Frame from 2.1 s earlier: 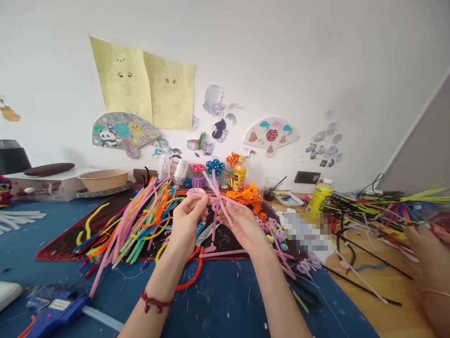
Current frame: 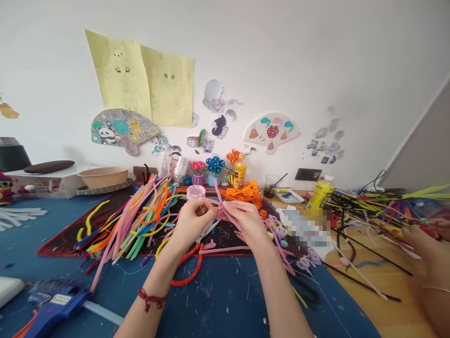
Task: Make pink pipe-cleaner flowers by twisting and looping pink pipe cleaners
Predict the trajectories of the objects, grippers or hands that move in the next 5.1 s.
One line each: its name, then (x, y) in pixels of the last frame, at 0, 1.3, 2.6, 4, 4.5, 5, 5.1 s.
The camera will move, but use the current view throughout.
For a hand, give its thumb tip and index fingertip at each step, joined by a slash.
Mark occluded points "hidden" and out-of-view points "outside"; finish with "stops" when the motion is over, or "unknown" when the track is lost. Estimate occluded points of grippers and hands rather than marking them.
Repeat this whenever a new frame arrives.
left hand: (219, 208)/(212, 218) (223, 208)/(217, 216) (215, 202)/(213, 214) (221, 210)/(221, 210) (221, 209)/(221, 213) (226, 215)/(228, 220) (226, 219)/(230, 226)
right hand: (223, 204)/(222, 206) (222, 207)/(220, 220) (223, 205)/(222, 208) (220, 207)/(220, 212) (220, 207)/(219, 213) (229, 213)/(226, 217) (232, 215)/(227, 218)

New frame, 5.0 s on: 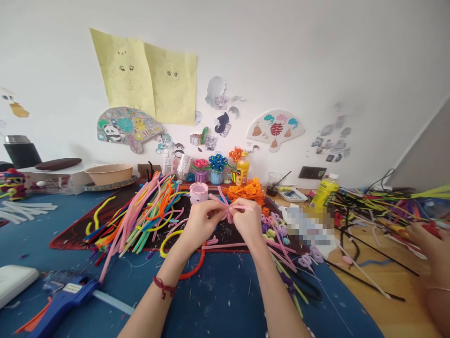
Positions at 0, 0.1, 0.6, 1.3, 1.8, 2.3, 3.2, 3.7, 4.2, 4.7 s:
pink pipe-cleaner flower: (227, 208) (229, 209) (229, 201) (231, 204) (225, 204) (233, 204) (227, 199) (224, 202) (221, 199) (224, 202)
straight pink pipe cleaner: (229, 245) (229, 245) (229, 245) (229, 245) (229, 245) (232, 256) (236, 274) stops
left hand: (229, 212)/(230, 216) (229, 216)/(232, 223) (227, 200)/(229, 209) (228, 213)/(229, 217) (228, 205)/(230, 210) (230, 219)/(230, 224) (228, 201)/(225, 215) (217, 195)/(219, 201) (215, 195)/(214, 196) (223, 201)/(224, 202)
right hand: (231, 210)/(228, 214) (234, 212)/(229, 215) (233, 201)/(230, 207) (234, 206)/(233, 212) (234, 205)/(226, 209) unknown

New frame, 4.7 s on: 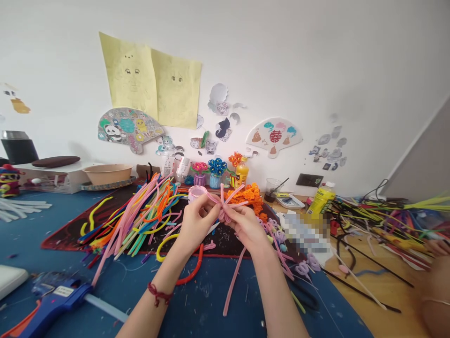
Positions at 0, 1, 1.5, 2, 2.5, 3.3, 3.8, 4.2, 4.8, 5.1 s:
pink pipe-cleaner flower: (224, 206) (223, 211) (223, 212) (220, 212) (220, 213) (222, 208) (226, 203) (222, 208) (228, 209) (234, 209)
left hand: (223, 205)/(223, 206) (228, 217)/(219, 221) (220, 213)/(216, 218) (220, 214)/(215, 218) (224, 213)/(217, 219) (222, 211)/(223, 215) (223, 204)/(224, 208) (224, 211)/(222, 215) (227, 212)/(226, 218) (229, 222)/(227, 228)
right hand: (224, 206)/(223, 211) (223, 211)/(222, 213) (225, 206)/(222, 215) (222, 212)/(220, 219) (220, 213)/(219, 217) (222, 207)/(221, 209) (227, 202)/(224, 203) (229, 206)/(220, 210) (231, 210)/(227, 215) (230, 214)/(229, 215)

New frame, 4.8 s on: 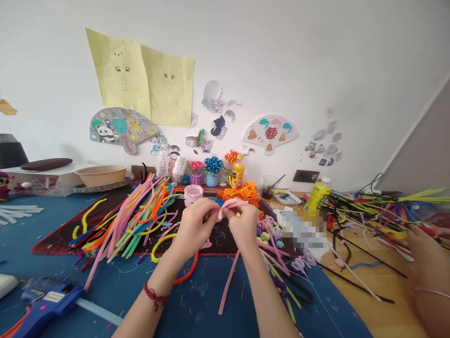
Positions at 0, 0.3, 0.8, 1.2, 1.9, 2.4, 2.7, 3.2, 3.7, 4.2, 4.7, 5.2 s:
left hand: (221, 211)/(221, 217) (223, 221)/(222, 227) (217, 204)/(216, 214) (217, 208)/(214, 215) (221, 210)/(218, 217) (219, 213)/(218, 223) (218, 206)/(216, 220) (217, 206)/(215, 207) (216, 206)/(215, 209) (219, 213)/(217, 217) (219, 208)/(212, 219) (217, 210)/(211, 219)
right hand: (225, 209)/(222, 214) (225, 213)/(224, 215) (231, 205)/(217, 206) (226, 208)/(211, 210) (220, 209)/(220, 212) unknown

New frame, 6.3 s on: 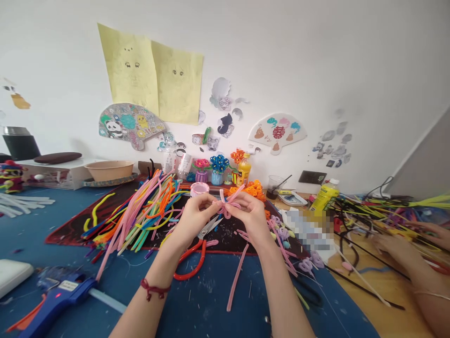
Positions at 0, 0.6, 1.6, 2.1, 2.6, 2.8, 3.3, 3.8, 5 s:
pink pipe-cleaner flower: (226, 206) (223, 207) (223, 208) (223, 212) (226, 208) (223, 204) (219, 206) (220, 209) (228, 216)
left hand: (226, 202)/(220, 212) (223, 201)/(219, 213) (224, 204)/(220, 214) (225, 212)/(223, 214) (225, 205)/(224, 209) (222, 201)/(220, 208) (219, 206)/(212, 216) (223, 207)/(221, 212) (227, 208)/(226, 213)
right hand: (225, 206)/(228, 202) (223, 209)/(223, 199) (224, 210)/(222, 194) (223, 213)/(222, 198) (228, 208)/(228, 194) (226, 206)/(221, 195) (225, 211)/(207, 196) (222, 209)/(229, 185) (227, 212)/(226, 195)

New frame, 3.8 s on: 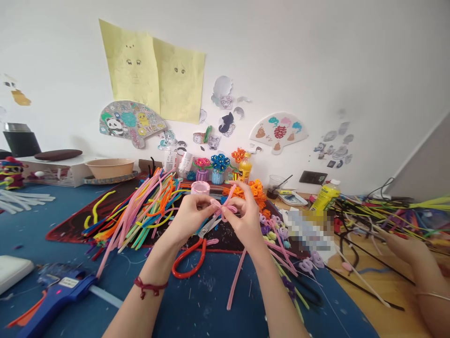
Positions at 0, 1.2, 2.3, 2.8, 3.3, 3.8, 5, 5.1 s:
pink pipe-cleaner flower: (221, 207) (229, 214) (223, 206) (225, 215) (224, 206) (225, 200) stops
left hand: (224, 205)/(222, 210) (229, 206)/(228, 212) (225, 207)/(223, 209) (231, 214)/(227, 214) (224, 203)/(223, 205) stops
right hand: (223, 208)/(230, 183) (229, 211)/(228, 194) (224, 208)/(225, 194) (227, 213)/(227, 198) (224, 205)/(228, 192) (227, 199)/(225, 200) (228, 201)/(227, 206) (226, 204)/(227, 206)

